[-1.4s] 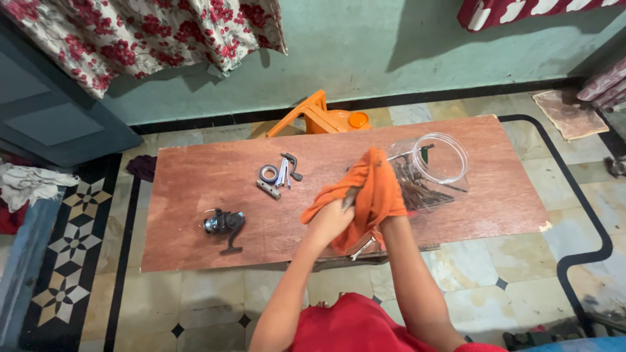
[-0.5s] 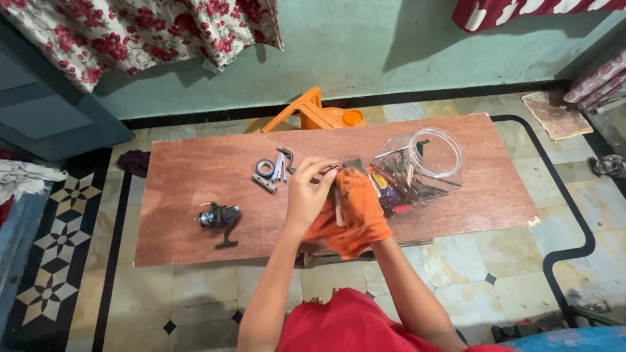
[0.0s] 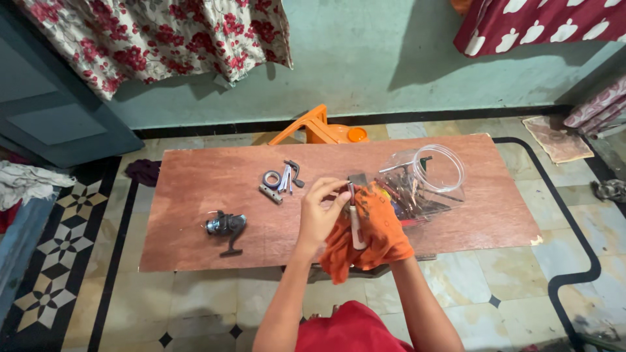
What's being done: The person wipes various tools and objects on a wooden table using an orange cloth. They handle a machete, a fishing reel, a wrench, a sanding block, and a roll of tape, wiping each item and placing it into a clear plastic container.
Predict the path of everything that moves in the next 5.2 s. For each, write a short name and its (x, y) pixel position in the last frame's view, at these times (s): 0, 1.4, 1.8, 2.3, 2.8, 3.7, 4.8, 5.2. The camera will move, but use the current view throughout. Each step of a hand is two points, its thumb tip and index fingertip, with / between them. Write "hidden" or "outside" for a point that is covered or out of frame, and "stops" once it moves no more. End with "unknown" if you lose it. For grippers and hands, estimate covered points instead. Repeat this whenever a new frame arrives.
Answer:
orange cloth: (372, 233) (365, 233) (347, 274) (373, 274) (364, 276) (374, 258) (480, 209) (476, 204)
white-handled metal tool: (355, 220) (346, 197) (343, 225) (346, 254) (338, 231) (370, 204) (462, 173) (445, 177)
left hand: (347, 194)/(346, 183) (346, 193)/(343, 187) (328, 189)/(329, 181) (331, 197)/(330, 223) (321, 176)/(316, 203) (369, 148)/(359, 169) (444, 170)/(442, 168) (432, 175)/(435, 172)
right hand: (352, 216)/(349, 191) (345, 227)/(342, 204) (338, 246)/(332, 223) (342, 294)/(352, 282) (341, 253)/(341, 234) (367, 230)/(370, 205) (491, 169)/(491, 163) (471, 162)/(469, 169)

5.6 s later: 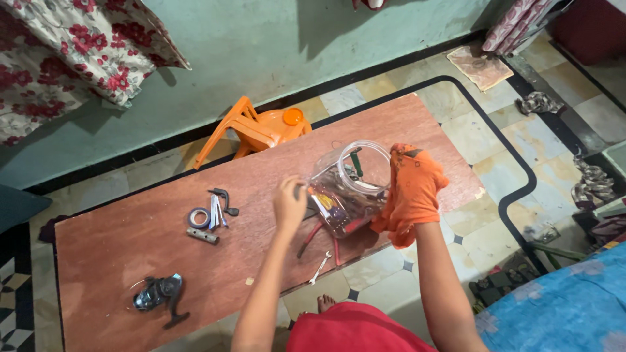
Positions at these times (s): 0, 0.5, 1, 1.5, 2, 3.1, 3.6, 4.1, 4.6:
orange cloth: (413, 194) (398, 223) (384, 257) (369, 272) (345, 279) (314, 255) (309, 245) (308, 241) (304, 242)
grey metal cylinder: (202, 236) (202, 236) (197, 240) (207, 253) (309, 242) (277, 247) (271, 234) (267, 237) hidden
left hand: (302, 188)/(301, 185) (239, 235)/(222, 216) (224, 245)/(213, 239) (213, 256)/(202, 256) (311, 248)/(309, 236) (282, 252)/(281, 241) (278, 241)/(274, 225) (273, 243)/(266, 238) (268, 237)/(272, 229)
right hand: (396, 171)/(402, 176) (365, 219)/(371, 209) (367, 258)/(368, 237) (343, 281)/(347, 250) (329, 279)/(319, 255) (290, 266)/(289, 259) (277, 235)/(272, 226) (280, 228)/(282, 220) (277, 240)/(268, 225)

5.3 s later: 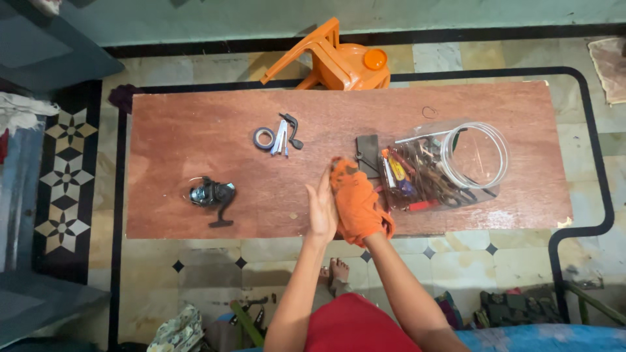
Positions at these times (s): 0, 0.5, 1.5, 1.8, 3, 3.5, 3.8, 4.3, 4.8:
orange cloth: (358, 203) (375, 210) (389, 230) (419, 254) (474, 212) (473, 220) (435, 250) (401, 246) (357, 257)
grey metal cylinder: hidden hidden (362, 193) (410, 202) hidden hidden hidden hidden hidden
black and blue fishing reel: (212, 195) (212, 195) (212, 195) (212, 195) (212, 195) (212, 195) (212, 195) (212, 195) (238, 204)
left hand: (307, 184)/(332, 165) (323, 207)/(329, 200) (367, 199)/(366, 184) (401, 208)/(403, 190) (344, 203)/(339, 197) (306, 239)/(302, 235) (287, 231)/(279, 229) (233, 212)/(211, 205) (253, 213)/(245, 207)
right hand: (337, 192)/(337, 165) (350, 190)/(358, 181) (370, 215)/(377, 187) (400, 234)/(410, 198) (468, 173)/(463, 169) (463, 176)/(464, 171) (434, 207)/(423, 213) (401, 238)/(399, 230) (321, 259)/(324, 251)

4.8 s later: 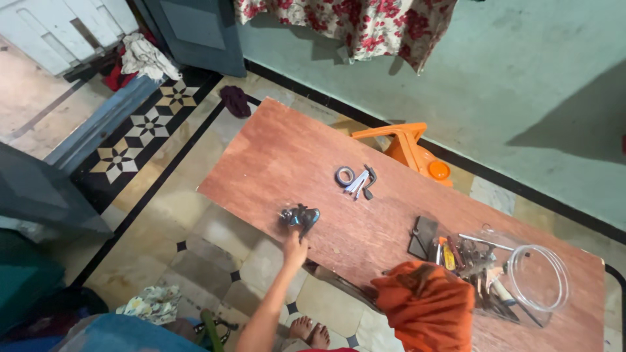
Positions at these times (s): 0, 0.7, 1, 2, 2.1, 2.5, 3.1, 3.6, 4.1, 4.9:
orange cloth: (428, 305) (414, 295) (410, 297) (406, 308) (400, 309) (389, 305) (380, 306) (374, 309) (390, 310) (478, 335)
black and blue fishing reel: (300, 218) (385, 267) (374, 259) (372, 283) (368, 289) (345, 293) (358, 283) (335, 248) (366, 260) (465, 290)
left hand: (305, 233)/(301, 225) (359, 294)/(357, 297) (345, 261)/(342, 282) (349, 242)/(344, 258) (350, 245)/(344, 260) (332, 244)/(329, 250) (333, 235)/(330, 248) (296, 229)/(307, 236) (331, 256)/(337, 267) (453, 274)/(442, 272)
right hand: (393, 292)/(396, 287) (376, 289)/(389, 255) (381, 283)/(391, 255) (372, 324)/(374, 270) (363, 329)/(369, 270) (392, 275)/(376, 262) (385, 275)/(359, 261) (371, 276)/(356, 260) (371, 278)/(379, 266) (506, 293)/(493, 279)

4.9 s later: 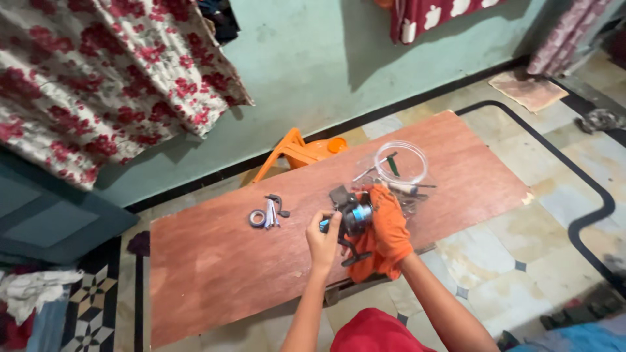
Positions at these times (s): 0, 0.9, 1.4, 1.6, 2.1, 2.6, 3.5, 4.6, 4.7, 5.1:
orange cloth: (384, 235) (382, 260) (401, 259) (389, 245) (389, 237) (418, 261) (408, 270) (395, 266) (391, 262) (408, 255)
black and blue fishing reel: (350, 217) (351, 225) (335, 214) (338, 202) (358, 189) (366, 221) (356, 218) (344, 213) stops
left hand: (338, 215)/(335, 219) (329, 214)/(330, 227) (301, 212)/(307, 217) (311, 213)/(319, 217) (336, 220)/(347, 209) (372, 222)/(353, 203) (349, 211)/(335, 210) (328, 206)/(318, 206) stops
right hand: (372, 194)/(362, 193) (364, 217)/(357, 201) (364, 252)/(367, 230) (366, 242)/(363, 215) (359, 244)/(355, 230) (384, 234)/(383, 199) (376, 243)/(372, 233) (390, 224)/(374, 219) (387, 234)/(381, 216) (408, 212)/(391, 215)

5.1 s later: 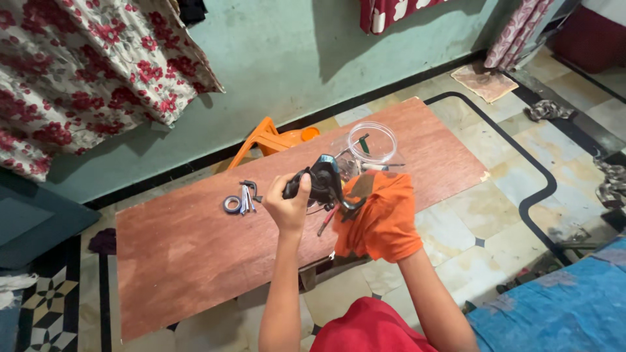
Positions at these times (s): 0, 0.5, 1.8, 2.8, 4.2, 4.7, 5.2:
orange cloth: (381, 217) (353, 240) (422, 166) (450, 144) (398, 181) (403, 189) (398, 190)
black and blue fishing reel: (321, 182) (315, 177) (376, 140) (384, 149) (363, 147) stops
left hand: (306, 177)/(296, 178) (299, 175)/(292, 178) (371, 143)/(362, 128) (395, 154)/(382, 139) (266, 212)/(255, 198) (258, 218)/(249, 205) (260, 216)/(259, 218)
right hand: (380, 177)/(364, 182) (341, 214)/(342, 198) (406, 166)/(402, 149) (425, 138)/(438, 111) (387, 169)/(390, 155) (401, 167)/(403, 160) (392, 172)/(394, 164)

